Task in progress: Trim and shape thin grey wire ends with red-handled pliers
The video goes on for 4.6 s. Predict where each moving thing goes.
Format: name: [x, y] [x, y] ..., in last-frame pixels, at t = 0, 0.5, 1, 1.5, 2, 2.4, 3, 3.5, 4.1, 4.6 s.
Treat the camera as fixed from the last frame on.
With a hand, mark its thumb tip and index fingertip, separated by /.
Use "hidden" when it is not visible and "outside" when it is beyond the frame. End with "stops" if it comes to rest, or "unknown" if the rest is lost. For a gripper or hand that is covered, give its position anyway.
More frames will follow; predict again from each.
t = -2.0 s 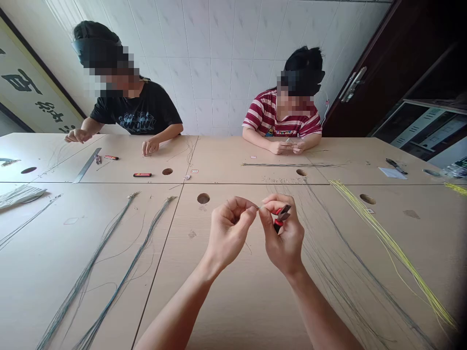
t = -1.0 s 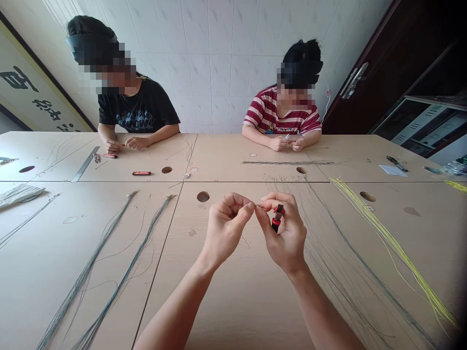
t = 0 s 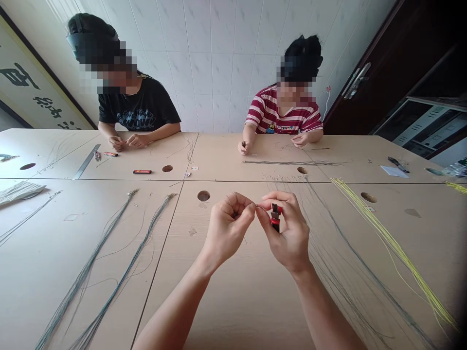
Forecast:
red-handled pliers: [275, 219] [275, 218] [274, 217] [275, 216] [266, 206] [252, 205] [256, 210] [263, 203] stops
thin grey wire: [255, 205] [255, 205] [255, 204] [255, 204] [241, 195] [208, 185] [222, 185] [240, 193] [246, 196] [246, 197]
left hand: [253, 205]/[251, 215] [254, 204]/[251, 215] [253, 204]/[251, 213] [254, 204]/[252, 213] [238, 190]/[236, 198] [209, 183]/[205, 190] [221, 182]/[221, 190] [237, 189]/[236, 200] [243, 194]/[243, 203] [246, 194]/[243, 203]
right hand: [259, 211]/[260, 209] [260, 209]/[260, 209] [260, 208]/[259, 209] [260, 209]/[259, 206] [253, 203]/[250, 198] [241, 204]/[239, 202] [244, 208]/[245, 209] [246, 199]/[247, 195] [249, 201]/[251, 201] [250, 201]/[252, 201]

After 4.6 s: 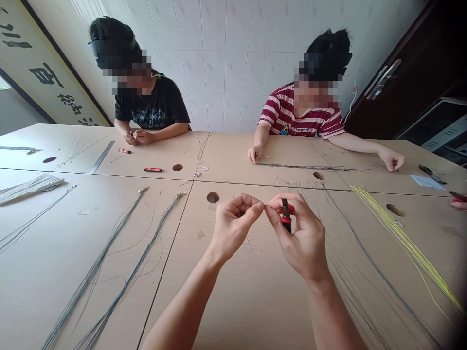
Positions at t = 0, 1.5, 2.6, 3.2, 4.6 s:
thin grey wire: [264, 205] [265, 207] [250, 200] [253, 203] [253, 203]
left hand: [265, 202]/[260, 211] [263, 204]/[260, 214] [247, 201]/[247, 209] [248, 205]/[247, 212] [249, 207]/[248, 214]
right hand: [268, 210]/[271, 211] [270, 212]/[272, 212] [278, 210]/[286, 218] [282, 208]/[288, 218] [283, 209]/[289, 220]

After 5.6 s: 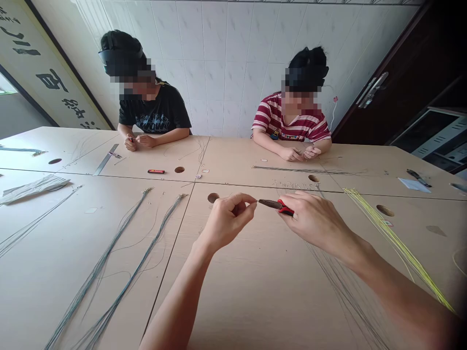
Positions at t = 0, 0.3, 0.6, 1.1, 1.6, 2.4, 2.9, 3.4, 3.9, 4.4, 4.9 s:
red-handled pliers: [282, 207] [286, 209] [284, 211] [274, 218] [272, 221] [272, 236] [265, 235] [261, 236] [260, 237] [269, 232] [262, 214]
thin grey wire: [256, 201] [251, 205] [245, 206] [244, 206] [247, 212] [234, 230] [236, 233] [236, 235] [236, 235] [238, 226] [236, 212]
left hand: [253, 206]/[254, 211] [248, 210]/[246, 215] [238, 210]/[239, 215] [222, 185]/[222, 190] [226, 188]/[225, 195] [217, 190]/[212, 202] [215, 186]/[209, 202] [214, 187]/[209, 204] [215, 188]/[209, 202] [215, 190]/[210, 203] [219, 189]/[215, 201]
right hand: [282, 208]/[293, 216] [288, 211]/[300, 219] [283, 214]/[295, 222] [264, 220]/[284, 230] [262, 223]/[280, 235] [274, 237]/[282, 246] [259, 235]/[267, 244] [258, 233]/[265, 244] [258, 233]/[266, 245] [272, 226]/[275, 238] [268, 208]/[267, 215]

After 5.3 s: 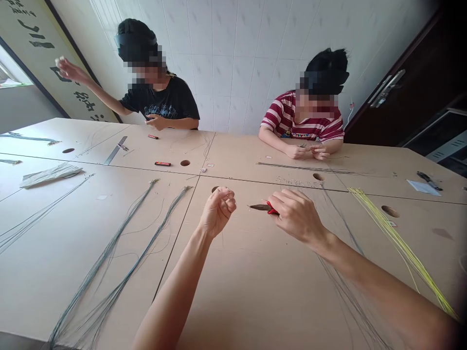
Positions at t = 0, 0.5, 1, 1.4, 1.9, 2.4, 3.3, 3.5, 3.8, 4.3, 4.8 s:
thin grey wire: [239, 206] [246, 208] [248, 207] [249, 207] [254, 206] stops
left hand: [230, 190]/[226, 193] [243, 200]/[246, 208] [247, 202]/[247, 210] [249, 204]/[242, 211] [252, 202]/[248, 211] [253, 202]/[248, 210] [251, 202]/[250, 208] [252, 202]/[249, 209] [252, 202]/[249, 210] [256, 206]/[252, 210] [257, 206]/[252, 211]
right hand: [273, 199]/[273, 209] [267, 199]/[274, 209] [266, 200]/[273, 210] [268, 202]/[272, 209] [256, 208]/[260, 213] [258, 206]/[262, 216] stops

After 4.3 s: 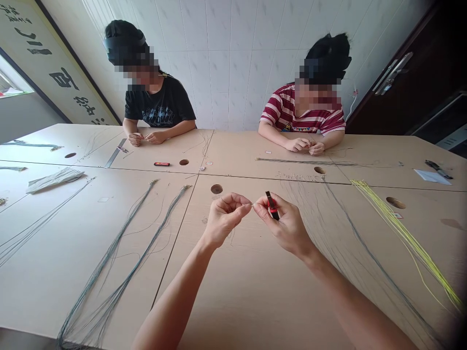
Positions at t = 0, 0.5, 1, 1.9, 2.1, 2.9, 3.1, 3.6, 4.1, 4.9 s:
right hand: [255, 205]/[260, 214] [255, 205]/[260, 213] [256, 205]/[262, 213] [257, 209]/[259, 215] [258, 209]/[260, 214] [256, 210]/[259, 215] [257, 210]/[261, 216] [271, 215]/[274, 222] [271, 216]/[278, 225] [274, 217]/[279, 225]

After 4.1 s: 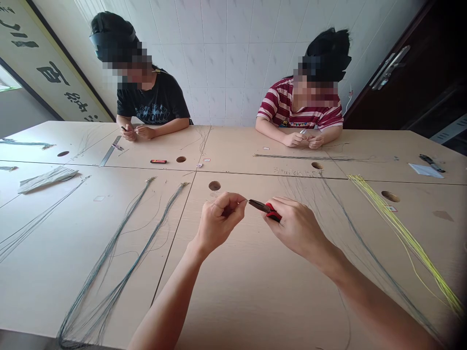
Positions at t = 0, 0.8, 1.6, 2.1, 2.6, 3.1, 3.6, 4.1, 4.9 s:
red-handled pliers: [270, 211] [271, 211] [273, 211] [276, 211] [279, 209] [277, 211] [270, 221] [269, 229] [270, 230]
thin grey wire: [247, 201] [247, 202] [247, 201] [248, 202] [242, 199] [244, 197] [243, 210] [240, 217] [240, 219]
left hand: [243, 203]/[242, 209] [243, 203]/[243, 209] [246, 205]/[246, 203] [249, 209]/[248, 201] [238, 201]/[240, 205] [217, 185]/[218, 198] [226, 180]/[221, 188] [226, 180]/[221, 192] [225, 181]/[220, 194]
right hand: [268, 212]/[275, 220] [271, 212]/[276, 220] [272, 212]/[279, 221] [274, 212]/[284, 221] [280, 213]/[288, 219] [278, 214]/[287, 222] [260, 223]/[276, 236] [260, 230]/[281, 240] [264, 232]/[284, 240]

